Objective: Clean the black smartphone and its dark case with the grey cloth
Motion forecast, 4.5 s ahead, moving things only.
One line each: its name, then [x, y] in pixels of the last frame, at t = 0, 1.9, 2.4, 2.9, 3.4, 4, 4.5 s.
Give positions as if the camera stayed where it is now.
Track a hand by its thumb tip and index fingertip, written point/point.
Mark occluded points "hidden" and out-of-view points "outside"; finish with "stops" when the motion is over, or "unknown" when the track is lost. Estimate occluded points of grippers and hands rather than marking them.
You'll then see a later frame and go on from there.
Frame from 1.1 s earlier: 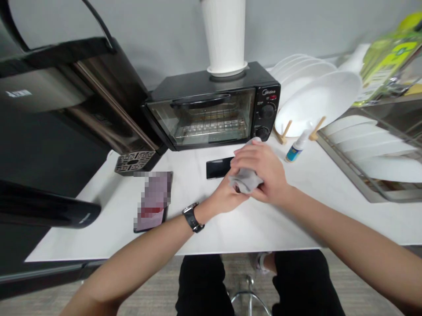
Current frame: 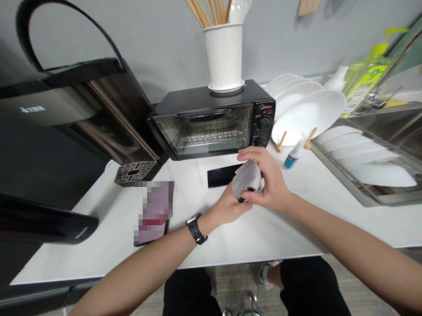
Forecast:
grey cloth: [247, 177] [246, 171] [250, 170] [246, 166] [248, 165] [246, 162] [247, 158]
dark phone case: [244, 195] [248, 185] [250, 186] [251, 179] [251, 180] [251, 177] [249, 173]
left hand: [256, 202]/[257, 186] [256, 197]/[254, 176] [258, 195]/[254, 169] [254, 196]/[254, 174] [254, 195]/[255, 170] [253, 195]/[252, 175] [256, 195]/[255, 167]
right hand: [239, 195]/[239, 164] [245, 188]/[240, 162] [247, 181]/[242, 165] [251, 184]/[242, 155] [250, 181]/[243, 158] [251, 174]/[245, 158] [249, 177]/[243, 156]

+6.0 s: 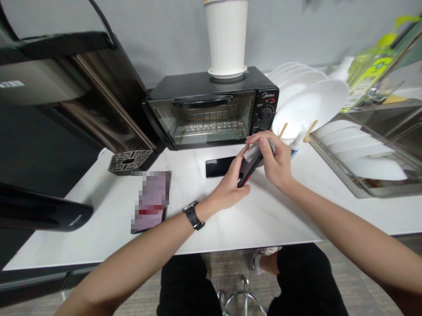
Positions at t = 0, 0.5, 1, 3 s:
grey cloth: [254, 151] hidden hidden [232, 162]
dark phone case: [252, 165] [247, 169] [252, 150] [250, 156]
left hand: [253, 188]/[252, 151] [241, 183]/[251, 160] [239, 179]/[247, 173] [241, 184]/[245, 171]
right hand: [262, 142]/[249, 146] [253, 143]/[243, 148] [230, 180]/[216, 169] [218, 210]/[204, 187]

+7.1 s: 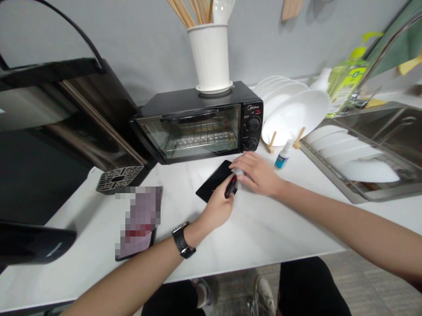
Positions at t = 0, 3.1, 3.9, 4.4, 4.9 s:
grey cloth: [237, 172] [222, 173] [222, 175] [240, 166] [238, 173]
dark phone case: [231, 185] [242, 167] [243, 167] [234, 183] [232, 187]
left hand: [234, 193]/[241, 176] [246, 201]/[239, 177] [241, 201]/[238, 182] [236, 194]/[238, 172] [235, 194]/[235, 172]
right hand: [235, 183]/[227, 172] [220, 241]/[204, 194] [221, 231]/[203, 197] [236, 170]/[229, 161] [232, 177]/[225, 170]

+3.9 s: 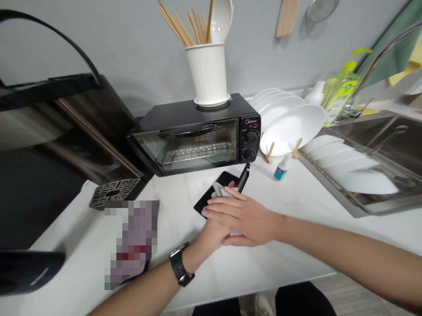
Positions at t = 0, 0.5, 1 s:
grey cloth: [222, 190] [239, 180] [238, 187]
dark phone case: [243, 180] [234, 197] [232, 201]
left hand: [241, 216]/[238, 195] [236, 208]/[237, 185] [235, 208]/[235, 185]
right hand: [221, 254]/[202, 215] [235, 185]/[229, 174] [232, 193]/[224, 184]

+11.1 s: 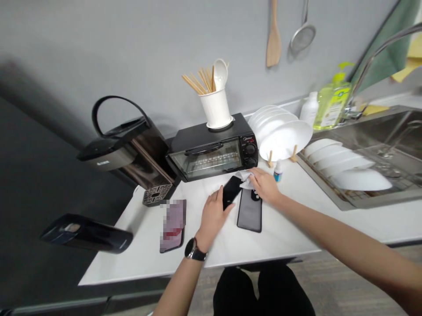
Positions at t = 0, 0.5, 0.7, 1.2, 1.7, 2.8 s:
grey cloth: [247, 180] [255, 176] [256, 172] [249, 178] [253, 180] [237, 202]
black smartphone: [231, 190] [237, 202] [249, 209] [247, 206] [239, 197] [239, 187]
left hand: [232, 204]/[222, 186] [227, 200]/[235, 205] [245, 209]/[243, 207] [248, 224]/[233, 200] [240, 217]/[233, 190] [237, 217]/[226, 186]
right hand: [249, 175]/[246, 175] [261, 167]/[249, 166] [260, 166]/[251, 168] [249, 173]/[244, 169] [249, 177]/[247, 176] [241, 227]/[230, 209]

